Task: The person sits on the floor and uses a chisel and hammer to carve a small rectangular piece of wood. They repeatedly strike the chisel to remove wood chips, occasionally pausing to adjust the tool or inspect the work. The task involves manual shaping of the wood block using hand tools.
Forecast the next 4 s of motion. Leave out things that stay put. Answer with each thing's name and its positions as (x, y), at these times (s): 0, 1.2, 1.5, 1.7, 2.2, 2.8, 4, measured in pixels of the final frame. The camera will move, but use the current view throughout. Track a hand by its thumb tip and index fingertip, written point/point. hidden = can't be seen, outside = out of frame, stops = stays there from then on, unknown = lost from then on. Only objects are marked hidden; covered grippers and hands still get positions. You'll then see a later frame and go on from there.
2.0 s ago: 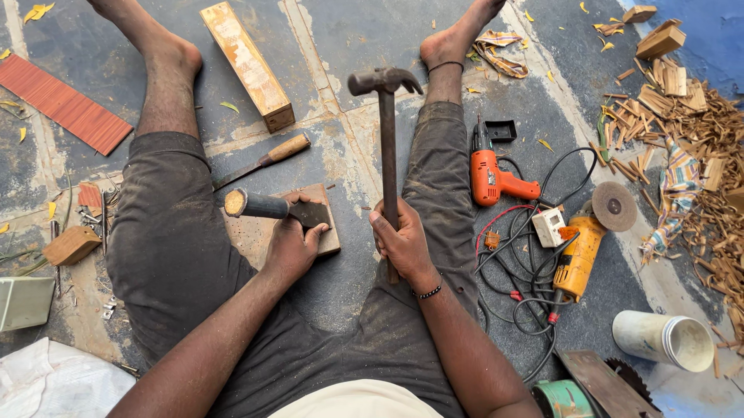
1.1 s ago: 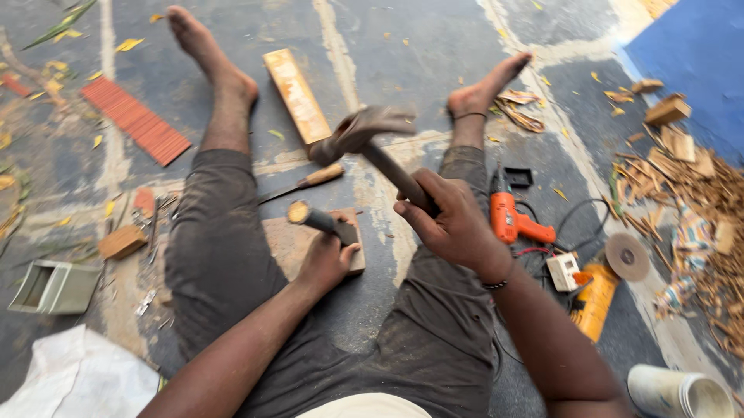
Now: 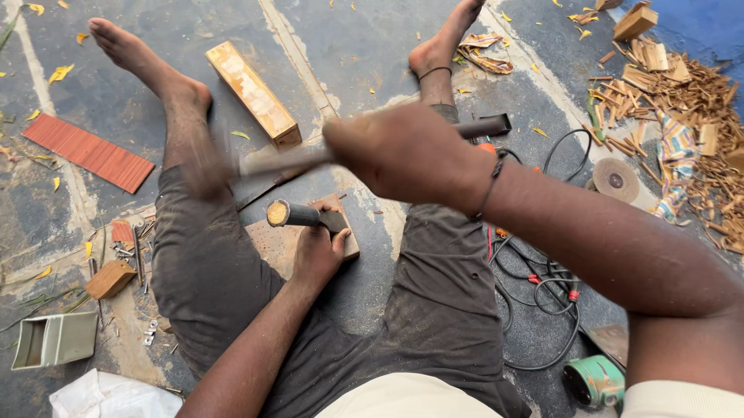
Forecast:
claw hammer: (325, 151) (328, 64) (392, 68) (390, 72) (345, 147) (345, 123) (405, 55)
right hand: (338, 154)/(349, 143) (314, 140)/(333, 136) (350, 105)/(356, 112) (350, 106)/(356, 113) (356, 133)/(359, 131) (368, 125)/(372, 115) (373, 60)/(378, 56)

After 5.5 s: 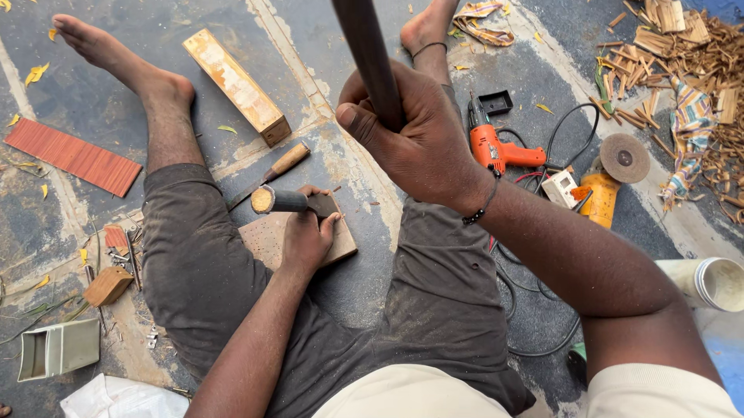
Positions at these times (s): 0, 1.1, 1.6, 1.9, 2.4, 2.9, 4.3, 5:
claw hammer: (374, 70) (444, 188) (430, 182) (447, 115) (358, 182) (389, 85) (486, 87) (468, 99)
wide chisel with gray handle: (295, 202) (294, 200) (294, 208) (299, 205) (312, 203) (308, 197) (305, 199) (293, 196)
flat wooden plank: (281, 238) (278, 237) (273, 255) (272, 255) (259, 250) (272, 244) (291, 236) (286, 233)
left hand: (338, 216)/(317, 190) (341, 216)/(317, 191) (342, 227)/(319, 199) (343, 226)/(324, 200) (340, 222)/(323, 208) (342, 220)/(326, 194) (345, 218)/(326, 191) (335, 210)/(313, 188)
right hand: (341, 114)/(351, 115) (432, 206)/(435, 208) (419, 205)/(423, 205) (415, 157)/(415, 156) (374, 173)/(368, 166) (371, 125)/(378, 122) (414, 103)/(410, 104) (428, 102)/(425, 112)

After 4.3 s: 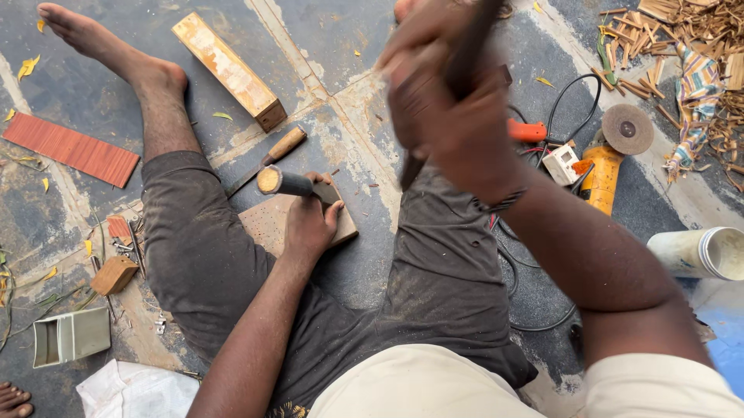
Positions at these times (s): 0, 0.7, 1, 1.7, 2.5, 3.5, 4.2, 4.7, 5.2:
claw hammer: (465, 58) (455, 74) (396, 162) (376, 142) (368, 141) stops
wide chisel with gray handle: (300, 186) (287, 183) (275, 173) (281, 172) (283, 176) (372, 222) (392, 194) (394, 197) (388, 210)
flat wooden plank: (279, 223) (274, 220) (301, 213) (301, 213) (301, 213) (301, 213) (305, 221) (315, 221) (318, 221)
left hand: (341, 204)/(320, 177) (331, 197)/(307, 174) (327, 181)/(301, 162) (324, 186)/(308, 160) (327, 187)/(316, 163) (363, 217)/(365, 185) (348, 259)/(319, 175) (345, 247)/(327, 171) (343, 227)/(332, 169)
right hand: (393, 79)/(390, 81) (414, 80)/(411, 91) (382, 158)/(388, 165) (378, 153)/(381, 135) (358, 177)/(361, 185) (371, 183)/(356, 189) (391, 163)/(383, 165) (382, 166)/(383, 161) (367, 197)/(372, 155)

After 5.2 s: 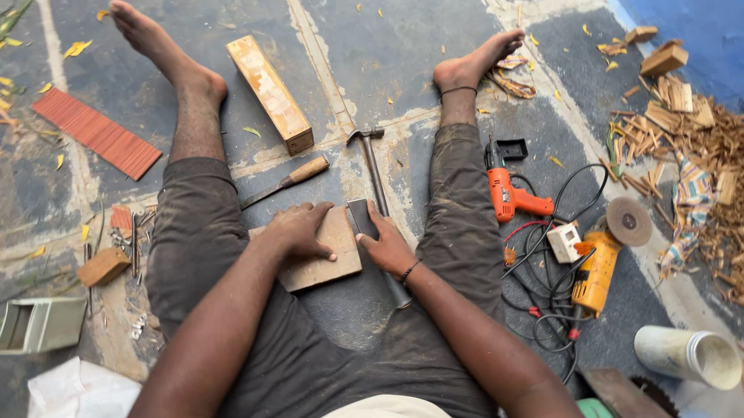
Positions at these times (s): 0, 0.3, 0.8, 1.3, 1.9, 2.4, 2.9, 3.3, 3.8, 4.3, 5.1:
wide chisel with gray handle: (379, 253) (356, 230) (369, 238) (396, 245) (408, 258) (339, 209) (292, 204) (279, 201) (262, 190) (262, 205) (261, 178)
flat wooden plank: (308, 253) (304, 252) (306, 242) (307, 246) (297, 238) (274, 232) (302, 239) (297, 233) (270, 216) (266, 222) (250, 222)
left hand: (331, 263)/(331, 203) (329, 263)/(322, 202) (331, 250)/(324, 200) (330, 253)/(326, 205) (338, 273)/(342, 188) (356, 234)/(352, 198) (322, 209)/(311, 204) (318, 206)/(309, 205) (299, 185)/(293, 191) (306, 223)/(284, 194) (310, 204)/(296, 189)
right hand: (360, 237)/(372, 197) (358, 237)/(350, 209) (368, 244)/(353, 215) (381, 236)/(367, 219) (401, 219)/(387, 205) (372, 180)/(355, 175) (339, 262)/(348, 238) (332, 250)/(342, 228) (315, 228)/(324, 213) (376, 191)/(387, 173) (365, 198)/(368, 185)

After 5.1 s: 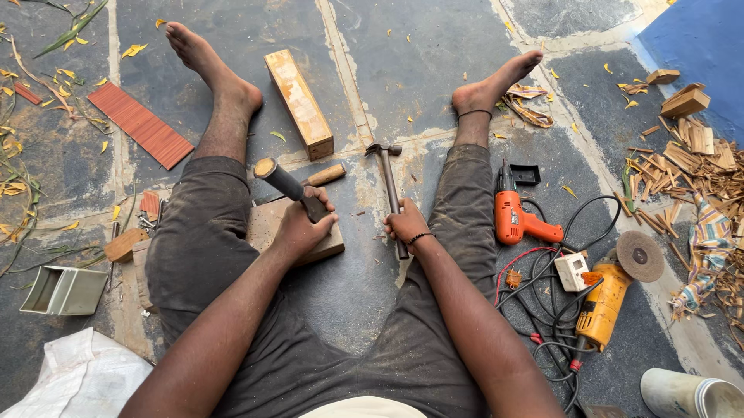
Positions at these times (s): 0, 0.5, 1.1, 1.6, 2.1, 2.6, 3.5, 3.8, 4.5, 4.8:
claw hammer: (392, 197) (402, 191) (434, 151) (356, 155) (310, 167) (340, 112) (332, 93) (372, 134) (412, 139) (423, 96)
wide chisel with gray handle: (293, 189) (295, 200) (289, 203) (294, 200) (303, 200) (301, 205) (300, 205) (305, 201) (302, 207) (298, 208)
flat wooden plank: (279, 230) (286, 231) (286, 227) (280, 232) (280, 234) (296, 232) stops
left hand: (336, 218)/(325, 202) (337, 236)/(328, 206) (336, 222)/(320, 196) stops
right hand: (389, 218)/(393, 205) (390, 213)/(396, 207) (401, 192)/(413, 202) (408, 180)/(424, 203) (386, 154)/(405, 155) (353, 140)/(370, 141) (357, 123)/(385, 123) (379, 149)/(390, 139) (397, 163)/(410, 158) (392, 126)/(428, 148)

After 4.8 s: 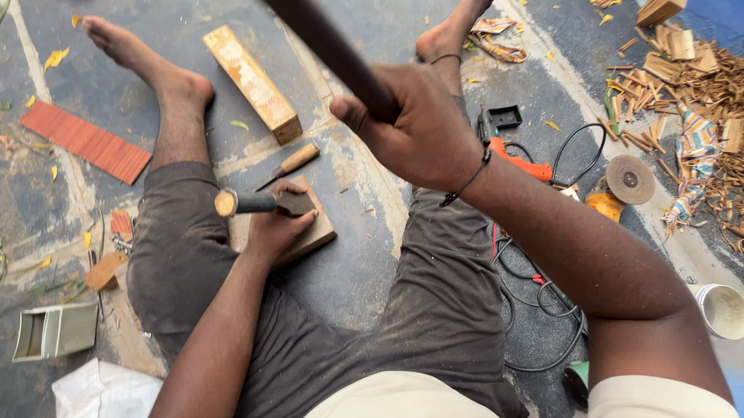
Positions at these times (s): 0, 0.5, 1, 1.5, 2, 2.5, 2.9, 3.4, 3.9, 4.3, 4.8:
claw hammer: (349, 70) (321, 88) (334, 128) (336, 141) (313, 71) (356, 75) (351, 165) (403, 204) (374, 215) (378, 218) (388, 208)
wide chisel with gray handle: (266, 203) (268, 199) (271, 197) (278, 197) (275, 200) (275, 203) (275, 201) (269, 205) (291, 213) (256, 205) (268, 206)
flat wooden plank: (273, 230) (271, 231) (272, 232) (280, 229) (285, 230) (285, 232) (285, 231) (284, 227) (275, 231) (288, 233) (277, 233)
left hand: (315, 213)/(300, 193) (315, 212)/(300, 192) (314, 216)/(298, 198) (320, 215)/(305, 197) (321, 217)/(309, 199) (323, 216)/(311, 198) (322, 219)/(307, 199) (325, 229)/(312, 206) (355, 247)/(348, 219) (320, 213)/(303, 190) (318, 221)/(300, 199)
right hand: (332, 106)/(379, 121) (308, 136)/(358, 149) (360, 146)/(383, 142) (359, 152)/(374, 147) (327, 126)/(345, 131) (339, 112)/(369, 121) (384, 178)/(398, 173) (387, 216)/(396, 226) (362, 231)/(373, 238) (363, 236)/(378, 238) (371, 231)/(390, 234)

